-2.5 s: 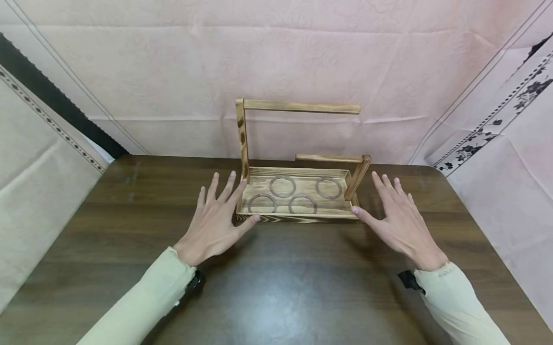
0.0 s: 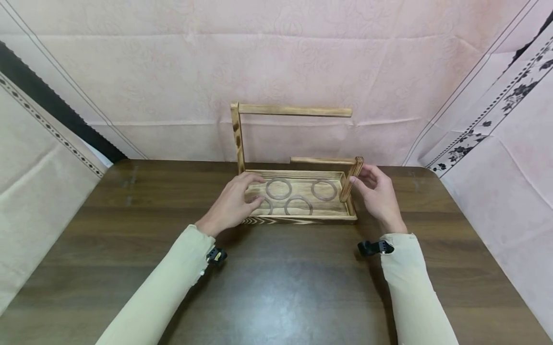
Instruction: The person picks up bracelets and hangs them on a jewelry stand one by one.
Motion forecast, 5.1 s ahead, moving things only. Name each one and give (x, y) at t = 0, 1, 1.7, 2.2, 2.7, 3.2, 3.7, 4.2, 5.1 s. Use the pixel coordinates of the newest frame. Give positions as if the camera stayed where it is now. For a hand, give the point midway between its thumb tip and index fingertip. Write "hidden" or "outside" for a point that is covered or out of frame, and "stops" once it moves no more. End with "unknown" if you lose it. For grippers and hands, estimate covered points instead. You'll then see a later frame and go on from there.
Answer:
left hand: (263, 191) (272, 189) (282, 189) (290, 189) (294, 191) (301, 190) (304, 191) (310, 193) (319, 191)

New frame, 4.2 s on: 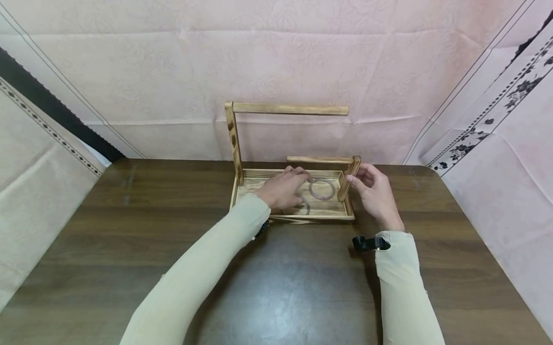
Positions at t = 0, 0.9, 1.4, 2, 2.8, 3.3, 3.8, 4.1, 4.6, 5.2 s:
left hand: (307, 192) (316, 191) (324, 191) (329, 193) (331, 196) (329, 200) (324, 201) (327, 200) stops

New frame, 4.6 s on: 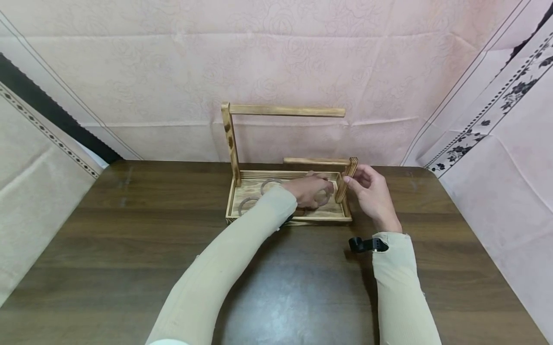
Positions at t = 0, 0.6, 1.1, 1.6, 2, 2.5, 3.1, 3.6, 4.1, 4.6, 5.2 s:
translucent pale purple bangle: (319, 195) (317, 196) (317, 197) (315, 197) (314, 197) (312, 197) (312, 198) (311, 198) (311, 199) (308, 198) (304, 200)
left hand: (323, 201) (326, 198) (325, 200) (320, 201) (320, 203) (318, 202) (317, 204) (316, 205) (315, 205) (314, 205) (308, 208)

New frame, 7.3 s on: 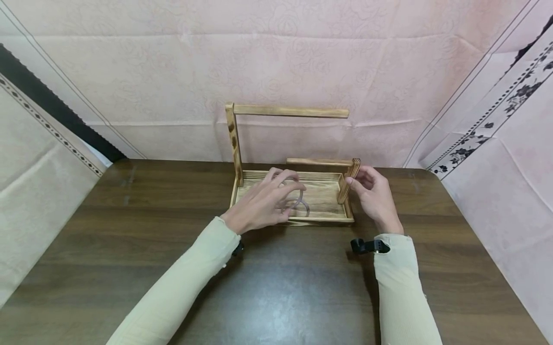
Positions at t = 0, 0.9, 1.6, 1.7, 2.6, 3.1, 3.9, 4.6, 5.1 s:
translucent pale purple bangle: (289, 194) (282, 190) (278, 186) (278, 185) (278, 176) (281, 173) (287, 171) (292, 170) (296, 169)
left hand: (296, 199) (288, 195) (285, 189) (285, 188) (284, 180) (288, 177) (293, 174) (298, 173) (301, 173)

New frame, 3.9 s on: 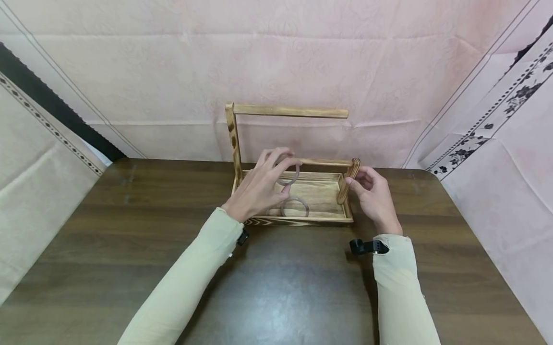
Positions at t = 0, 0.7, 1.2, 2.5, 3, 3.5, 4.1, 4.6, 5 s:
translucent pale purple bangle: (287, 171) (292, 170) (296, 169) (303, 170) (308, 169) (312, 170) (320, 169) (324, 169) (326, 170)
left hand: (292, 174) (297, 173) (301, 173) (310, 174) (313, 174) (317, 174) (324, 174) (329, 174) (331, 174)

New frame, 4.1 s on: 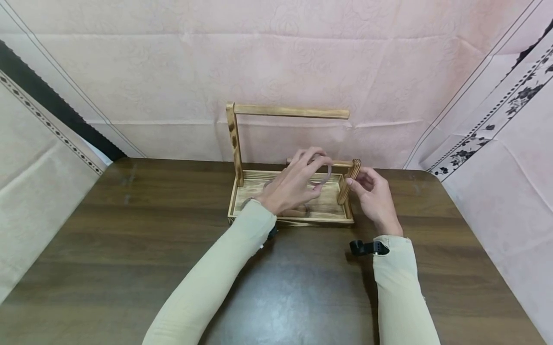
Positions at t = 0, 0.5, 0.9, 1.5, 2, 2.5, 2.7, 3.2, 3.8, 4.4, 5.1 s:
left hand: (325, 175) (330, 175) (332, 174) (335, 174) (334, 175) (306, 165) (286, 156) (235, 137) (233, 143) (234, 147) (235, 150)
right hand: (346, 175) (346, 175) (346, 175) (346, 174) (346, 174) (346, 175) (346, 175) (346, 176) (347, 174) (357, 168) (362, 167)

